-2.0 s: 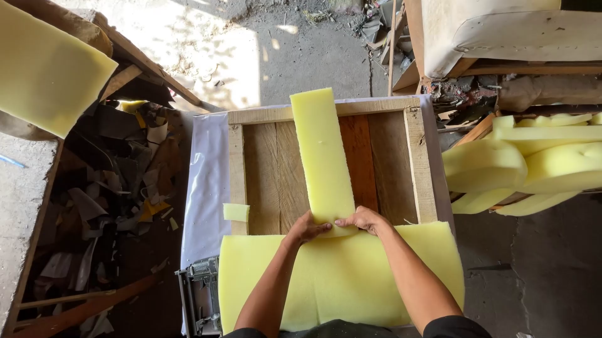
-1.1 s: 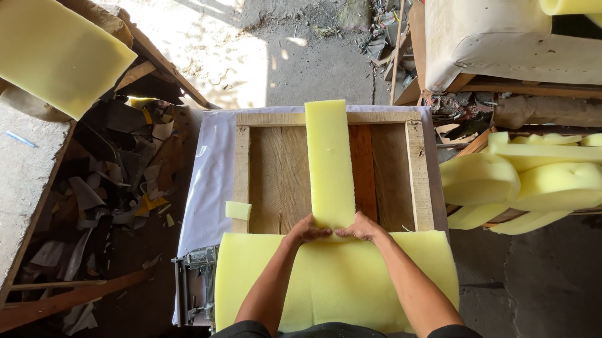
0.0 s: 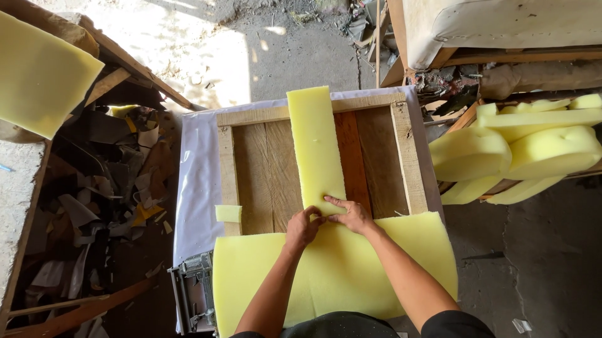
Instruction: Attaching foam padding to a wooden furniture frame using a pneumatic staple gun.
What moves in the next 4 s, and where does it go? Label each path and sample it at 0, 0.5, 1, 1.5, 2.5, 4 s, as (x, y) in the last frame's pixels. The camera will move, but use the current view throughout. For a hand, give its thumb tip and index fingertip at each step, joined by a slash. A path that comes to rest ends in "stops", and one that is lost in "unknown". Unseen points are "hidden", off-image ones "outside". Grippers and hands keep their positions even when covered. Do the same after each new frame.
pneumatic staple gun: (194, 293) (194, 293) (194, 293) (193, 287) (322, 249) (326, 240)
left hand: (324, 220)/(322, 216) (323, 218)/(317, 217) (320, 222)/(313, 212) (212, 279)/(184, 282) (326, 261)/(322, 259) (327, 254)/(324, 253)

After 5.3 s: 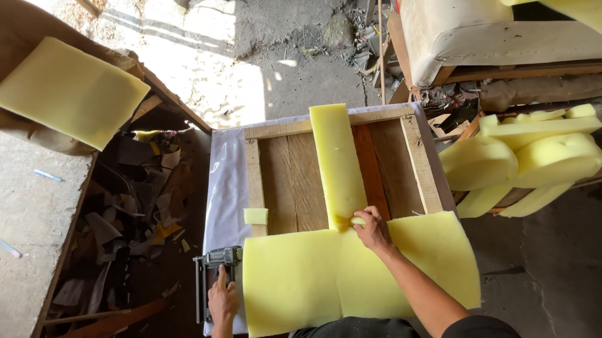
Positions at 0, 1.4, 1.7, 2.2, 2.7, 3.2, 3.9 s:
left hand: (232, 282)/(219, 265) (345, 224)/(346, 223) (344, 222)/(345, 222) (343, 222)/(345, 221) (346, 221)/(345, 221) (340, 233)/(340, 229) (342, 239)/(345, 240)
right hand: (355, 226)/(356, 214) (366, 225)/(360, 223) (364, 227)/(358, 220) (364, 224)/(356, 218) (357, 222)/(358, 221) (362, 231)/(363, 230) (354, 231)/(363, 228)

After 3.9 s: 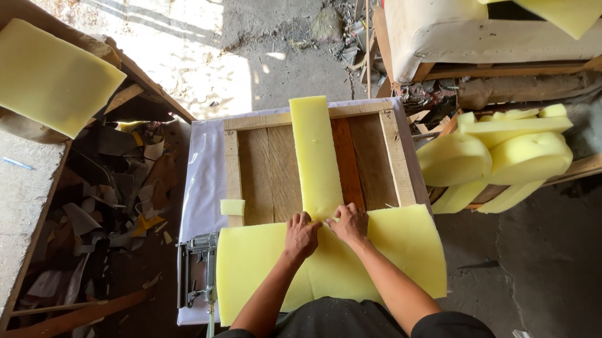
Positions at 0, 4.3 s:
left hand: (315, 229)/(318, 230) outside
right hand: (328, 222)/(337, 219) (156, 289)/(173, 263)

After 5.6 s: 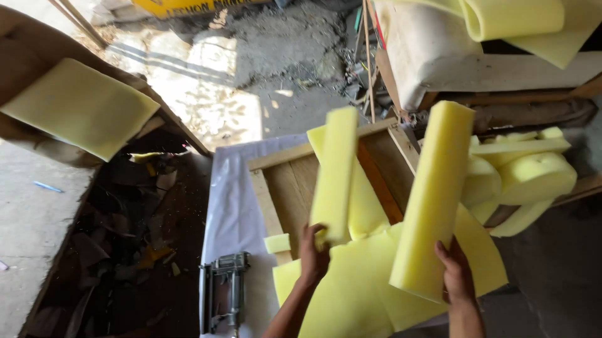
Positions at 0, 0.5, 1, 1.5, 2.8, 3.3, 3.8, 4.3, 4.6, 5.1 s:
narrow yellow foam strip: (433, 200) (410, 193) (318, 185) (265, 190) (273, 177) (266, 196) (263, 201) (266, 201) (261, 200) (265, 204)
thick yellow foam strip: (334, 177) (358, 179) stops
small yellow foam scrap: (277, 243) (283, 241) (183, 291) hidden hidden hidden hidden hidden hidden hidden
left hand: (324, 248)/(324, 231) (292, 243)/(277, 232) (217, 286)/(208, 283) (282, 251)/(274, 233) (277, 237)/(267, 233) (279, 250)/(276, 256) (277, 256)/(277, 262) (279, 257)/(271, 256) (276, 253)/(269, 251) (277, 257)/(271, 256)
right hand: (438, 244)/(437, 223) (416, 234)/(410, 214) (327, 227)/(327, 207) (291, 229)/(294, 218) (281, 235)/(296, 217) (277, 244)/(295, 234) (281, 246)/(300, 233) (282, 249)/(292, 229) (282, 248)/(275, 233) (281, 253)/(276, 237)

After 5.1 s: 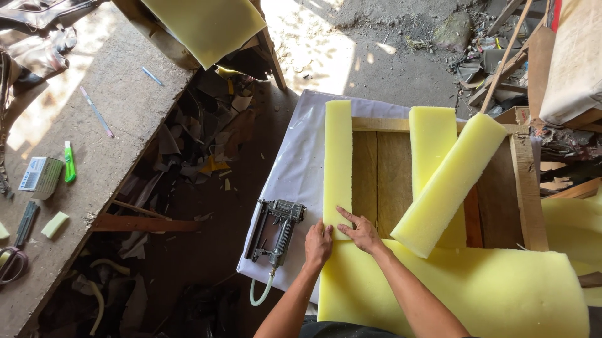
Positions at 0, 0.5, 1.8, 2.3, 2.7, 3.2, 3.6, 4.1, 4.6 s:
pneumatic staple gun: (274, 231) (274, 231) (274, 231) (274, 231) (274, 231) (277, 226) (305, 242) (325, 238) (329, 239)
narrow yellow foam strip: (338, 169) (338, 169) (339, 163) (340, 161) stops
left hand: (330, 224)/(323, 219) (332, 226)/(326, 221) (336, 226)/(330, 221) (333, 227)/(317, 214) (332, 229)/(315, 215) (291, 240)/(271, 218) (307, 257)/(307, 249) (322, 249)/(315, 254) (320, 252)/(320, 256)
right hand: (338, 225)/(338, 207) (336, 225)/(337, 206) (336, 225)/(336, 207) (337, 226)/(337, 209) (337, 229)/(337, 212) (341, 227)/(338, 214) (346, 225)/(339, 213) (351, 226)/(340, 212) (345, 227)/(340, 216)

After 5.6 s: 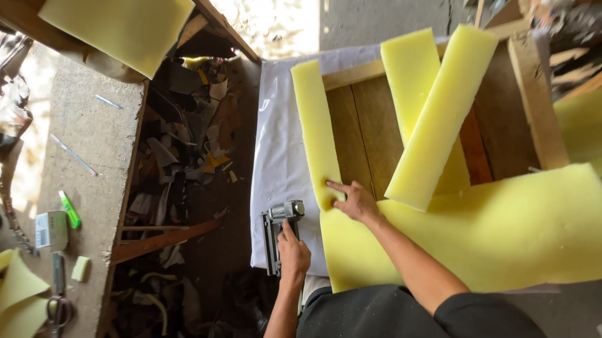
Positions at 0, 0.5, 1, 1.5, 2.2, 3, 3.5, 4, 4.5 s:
left hand: (297, 243)/(284, 221) (327, 209)/(331, 206) (333, 201)/(331, 195) (335, 196)/(333, 193) (326, 196)/(325, 196) (326, 210)/(326, 211) (326, 224)/(320, 206) (332, 201)/(329, 197) (329, 201)/(329, 195)
right hand: (333, 202)/(329, 182) (336, 201)/(330, 179) (333, 199)/(334, 190) (340, 193)/(336, 187) (336, 189)/(336, 183) (344, 202)/(344, 196) (336, 206)/(345, 196) (336, 203)/(333, 196) (336, 196)/(334, 197)

